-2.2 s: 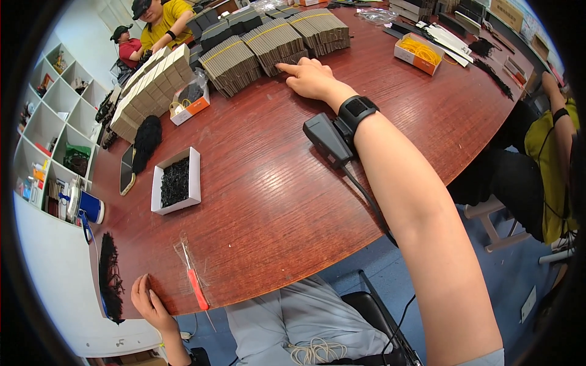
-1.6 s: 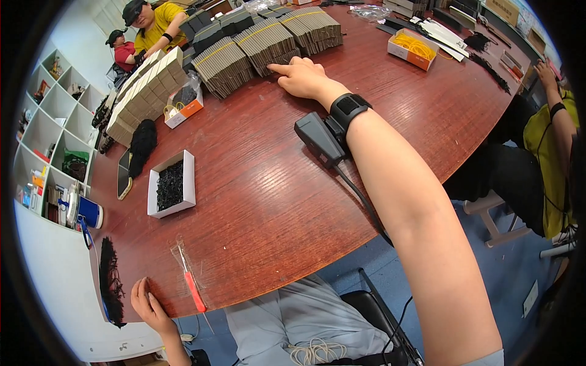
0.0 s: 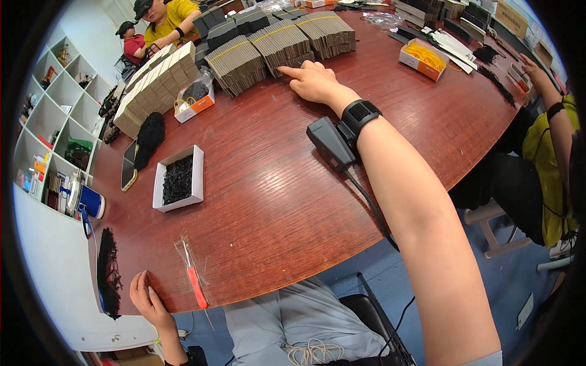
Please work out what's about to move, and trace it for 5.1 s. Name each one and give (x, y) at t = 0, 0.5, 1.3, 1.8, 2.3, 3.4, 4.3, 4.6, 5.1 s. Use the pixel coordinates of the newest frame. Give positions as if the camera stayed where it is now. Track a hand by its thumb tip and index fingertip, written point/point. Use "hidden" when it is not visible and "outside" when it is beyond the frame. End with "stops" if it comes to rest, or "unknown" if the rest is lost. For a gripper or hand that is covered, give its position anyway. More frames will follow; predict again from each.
rubber-banded bundle of grey tags: (279, 39) (279, 39) (279, 39) (279, 39) (286, 38) (299, 40) (280, 48) (289, 52) (289, 52)
rubber-banded bundle of grey tags: (285, 62) (285, 62) (285, 62) (285, 62) (294, 58) (318, 87) (318, 87) (318, 87) (302, 130)
right hand: (295, 81)/(281, 67) (290, 82)/(277, 70) (291, 83)/(279, 71) (288, 81)/(322, 53) (286, 70)/(329, 52) (313, 62)/(349, 28) (279, 60)/(311, 34) (284, 61)/(305, 24) (318, 172)/(308, 92)

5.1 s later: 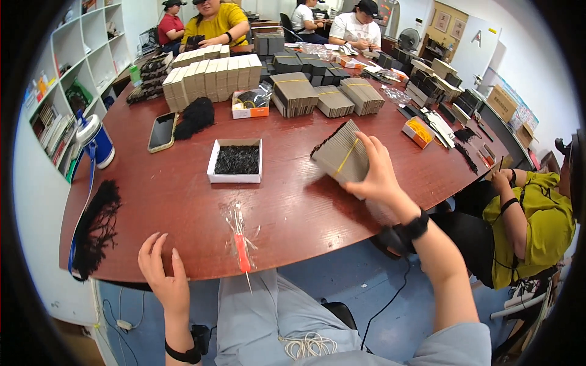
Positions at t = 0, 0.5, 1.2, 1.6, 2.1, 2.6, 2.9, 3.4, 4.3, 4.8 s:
rubber-banded bundle of grey tags: (342, 156) (277, 241) (252, 280) (275, 209) (270, 204) (272, 208) (274, 208) stops
left hand: (170, 254)/(163, 238) (302, 282)/(275, 247) (264, 298)/(244, 263) (273, 230)/(272, 198) (266, 215)/(251, 183) (268, 223)/(252, 190) stops
right hand: (350, 183)/(361, 134) (275, 288)/(330, 266) (314, 303)/(305, 260) (323, 219)/(322, 186) (327, 212)/(323, 182) (325, 210)/(321, 182) (325, 211)/(322, 183) (320, 211)/(322, 182) (311, 211)/(321, 182) unknown

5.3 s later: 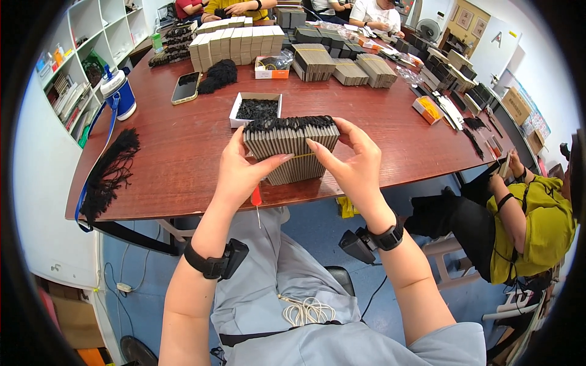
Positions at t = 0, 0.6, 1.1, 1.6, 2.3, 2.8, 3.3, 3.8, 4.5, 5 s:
left hand: (286, 157)/(270, 127) (284, 157)/(269, 128) (285, 157)/(270, 128) (283, 155)/(267, 127) (283, 155)/(267, 130) (284, 155)/(267, 131) (284, 155)/(265, 131) (283, 155)/(265, 131) (285, 159)/(267, 135) (285, 160)/(267, 138)
right hand: (315, 145)/(331, 120) (306, 145)/(329, 122) (301, 144)/(332, 120) (295, 145)/(330, 118) (290, 148)/(331, 117) (284, 150)/(329, 116) (283, 150)/(328, 115) (279, 152)/(329, 114) (279, 155)/(331, 115) (276, 156)/(333, 116)

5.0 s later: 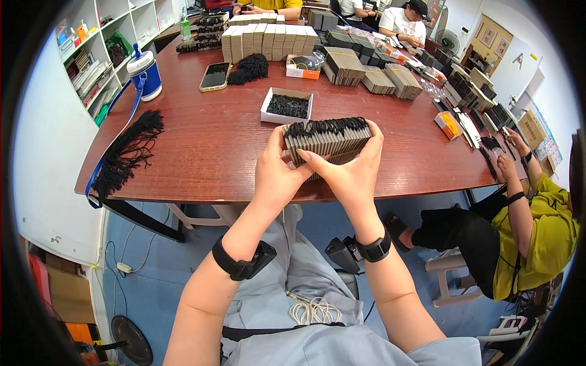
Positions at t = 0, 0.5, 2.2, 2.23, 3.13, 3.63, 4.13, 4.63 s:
rubber-banded bundle of grey tags: (327, 144) (328, 145) (314, 150) (314, 150) (323, 154) (318, 153) (330, 139) (374, 133)
single tag with black string: hidden hidden (282, 124) (282, 123) (160, 59) (195, 132) (171, 133) (180, 116)
left hand: (316, 157)/(301, 134) (317, 158)/(299, 132) (288, 140)/(286, 118) (288, 139)/(285, 118) (143, 43)/(140, 43) (188, 117)/(181, 105) (158, 120)/(152, 109) (171, 99)/(168, 91)
right hand: (309, 153)/(367, 121) (309, 154)/(368, 121) (300, 159)/(303, 129) (301, 158)/(304, 129) (307, 156)/(308, 119) (291, 151)/(286, 109) (304, 167)/(380, 117) (362, 150)/(390, 111)

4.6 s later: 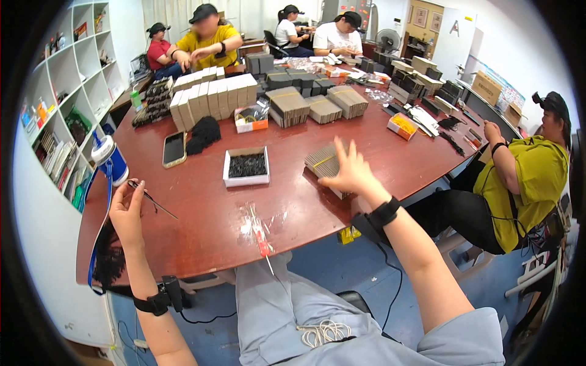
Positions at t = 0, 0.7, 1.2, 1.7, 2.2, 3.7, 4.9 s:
rubber-banded bundle of grey tags: (330, 166) (320, 85) (311, 93) stops
single tag with black string: (154, 200) (166, 200) (171, 208) (175, 206) (168, 215) (148, 184) (148, 184)
left hand: (141, 187)/(136, 180) (143, 172)/(150, 170) (152, 179)/(159, 178) (156, 175)/(164, 174) (148, 182)/(157, 181) (184, 210)/(178, 193) (122, 220)/(108, 204)
right hand: (324, 183)/(340, 138) (324, 95)/(335, 85) (311, 104)/(319, 91) (378, 93)/(381, 94) (353, 98)/(352, 101) (306, 214)/(302, 194) (312, 214)/(311, 202)

